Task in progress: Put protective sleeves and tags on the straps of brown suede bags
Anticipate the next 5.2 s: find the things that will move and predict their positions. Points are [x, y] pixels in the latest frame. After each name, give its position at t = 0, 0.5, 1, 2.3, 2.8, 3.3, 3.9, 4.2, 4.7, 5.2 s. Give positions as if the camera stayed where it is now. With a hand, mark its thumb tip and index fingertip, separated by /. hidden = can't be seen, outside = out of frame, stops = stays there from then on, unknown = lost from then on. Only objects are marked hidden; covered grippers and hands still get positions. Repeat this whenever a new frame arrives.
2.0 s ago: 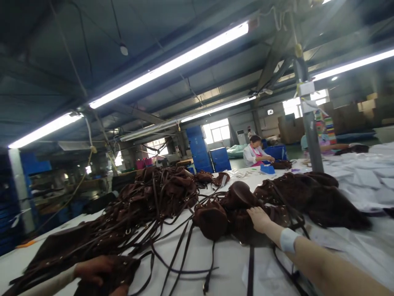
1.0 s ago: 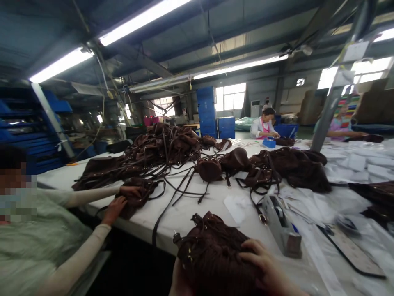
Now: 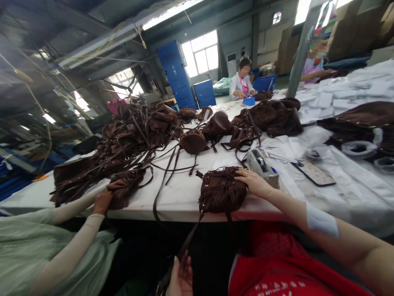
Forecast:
brown suede fringed bag: [222, 192] [225, 187] [225, 187] [226, 190] [228, 188] [234, 187] [235, 189] stops
blue lighter: [275, 171] [275, 171] [275, 171] [275, 171] [275, 171] [284, 150] [246, 203] hidden hidden hidden
left hand: [182, 259]/[183, 256] [191, 263]/[199, 264] [218, 216]/[210, 216] [216, 222]/[218, 222] [218, 212]/[215, 212] [229, 208]/[228, 212] [235, 213]/[235, 225] [235, 215]/[235, 227] [234, 216]/[235, 228] [237, 220]/[237, 224]
right hand: [249, 182]/[235, 179] [216, 216]/[206, 205] [218, 214]/[210, 202] [235, 182]/[231, 172] [275, 161]/[271, 159] [281, 153]/[279, 155] [241, 190]/[252, 212] [235, 203]/[245, 221] stops

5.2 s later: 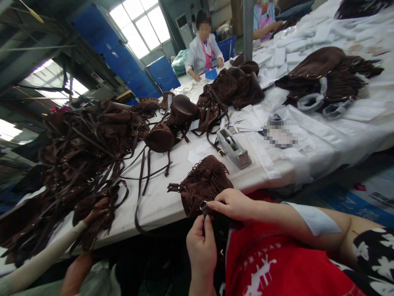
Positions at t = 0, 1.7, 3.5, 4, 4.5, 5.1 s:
brown suede fringed bag: [204, 185] [192, 183] [199, 191] [198, 197] [183, 226] [190, 175]
blue lighter: hidden [219, 231] [220, 160] [194, 168] [122, 186] [213, 193]
left hand: [211, 217]/[213, 219] [177, 208]/[177, 208] [210, 233]/[210, 249] unknown
right hand: [207, 203]/[221, 213] [222, 246]/[215, 250] [213, 171]/[217, 165] [198, 171]/[201, 173] [155, 175]/[155, 172] [215, 196]/[205, 182]

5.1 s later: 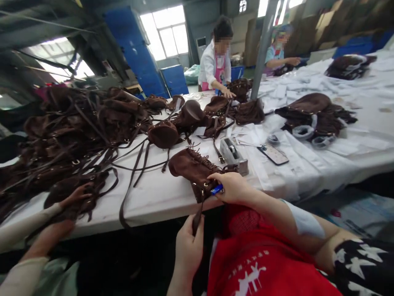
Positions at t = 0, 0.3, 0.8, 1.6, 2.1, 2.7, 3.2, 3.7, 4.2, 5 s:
brown suede fringed bag: [196, 170] [202, 170] [204, 174] [206, 177] [207, 176] [213, 174] [211, 176] [210, 176] stops
blue lighter: [217, 189] [220, 194] [224, 193] [228, 191] [231, 184] hidden hidden hidden hidden [243, 182]
left hand: [204, 219]/[205, 216] [211, 223]/[214, 216] [221, 223]/[219, 214] [197, 203]/[204, 214] [204, 194]/[213, 196] [218, 183]/[224, 188] [224, 186]/[225, 180] [221, 188]/[223, 182] [220, 189]/[223, 182] [228, 206]/[231, 197]
right hand: [215, 194]/[208, 180] [215, 197]/[214, 189] [213, 199]/[214, 195] [217, 196]/[219, 199] [221, 190]/[224, 194] [241, 177]/[242, 190] [233, 181]/[236, 199] [233, 179]/[238, 197] [231, 183]/[232, 197] [231, 187]/[236, 195]

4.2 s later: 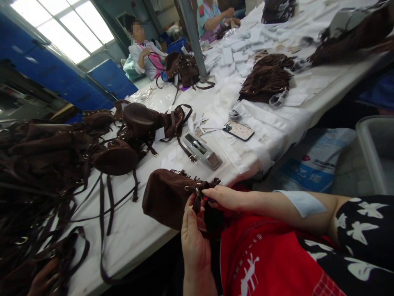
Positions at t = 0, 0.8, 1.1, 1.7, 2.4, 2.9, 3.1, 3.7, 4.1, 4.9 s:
brown suede fringed bag: [174, 198] [176, 201] [177, 202] [178, 202] [179, 201] [174, 196] [172, 199] [169, 199] [159, 214] [139, 214]
blue lighter: hidden [212, 187] [211, 187] [212, 187] [210, 191] [215, 186] [213, 182] [195, 190] [183, 211] [204, 229]
left hand: [189, 209]/[193, 196] [204, 223]/[204, 213] [205, 228]/[207, 214] [215, 225]/[216, 211] [153, 208]/[155, 202] [148, 200]/[150, 198] [147, 204]/[150, 202] [185, 216]/[165, 209] [148, 238]/[147, 236] [126, 239]/[125, 233]
right hand: [202, 191]/[208, 207] [201, 200]/[210, 204] [203, 202]/[213, 205] [203, 198]/[204, 209] [199, 201]/[203, 207] [210, 191]/[214, 194] [208, 192]/[203, 182] [185, 199]/[191, 198] [172, 224]/[172, 220] [209, 248]/[214, 260]

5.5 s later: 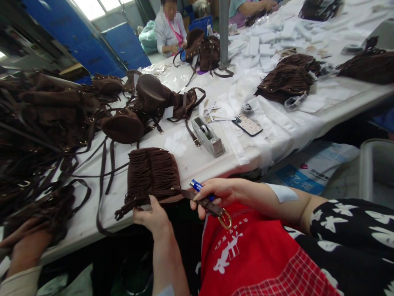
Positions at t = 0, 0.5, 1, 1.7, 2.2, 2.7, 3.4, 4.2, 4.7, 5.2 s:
brown suede fringed bag: [153, 177] [152, 179] [154, 178] [153, 178] [150, 182] [150, 182] [150, 174] [151, 171] stops
blue lighter: [200, 189] [197, 190] [199, 200] [203, 200] [224, 134] stops
small translucent white protective sleeve: hidden hidden hidden hidden hidden hidden hidden hidden [236, 114] [208, 130]
left hand: [153, 196]/[139, 201] [215, 218]/[214, 204] [162, 206]/[169, 202] [157, 208]/[166, 201] unknown
right hand: [196, 199]/[194, 209] [197, 200]/[191, 201] [188, 199]/[190, 215] [189, 194]/[193, 209] [214, 138]/[216, 142] [213, 133]/[214, 131] [232, 177]/[232, 179] [238, 150]/[241, 154] [232, 109]/[237, 122] [203, 122]/[205, 129]

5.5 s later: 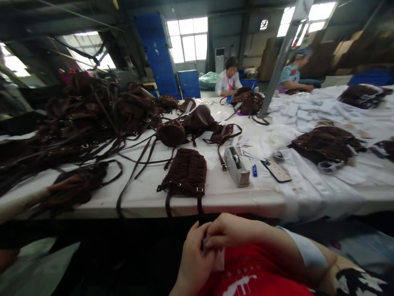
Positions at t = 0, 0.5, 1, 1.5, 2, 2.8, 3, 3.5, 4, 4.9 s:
small translucent white protective sleeve: [220, 257] [172, 263] [174, 262] [186, 263] [194, 263] [198, 259] [200, 257] [201, 246] [204, 242] [205, 240]
left hand: [213, 243]/[215, 227] [175, 251]/[178, 259] [174, 254]/[175, 259] [192, 259]/[187, 266] [198, 260]/[195, 263] [200, 254]/[201, 253] [200, 253]/[201, 253] [202, 242]/[205, 241] [200, 232]/[205, 241] [208, 232]/[210, 234]
right hand: [208, 248]/[211, 253] [198, 233]/[194, 226] [198, 248]/[186, 235] [202, 227]/[194, 218] [201, 229]/[194, 221] [198, 239]/[193, 236] [199, 232]/[194, 234] [200, 212]/[195, 222] [201, 215]/[195, 222] [202, 212]/[198, 220]

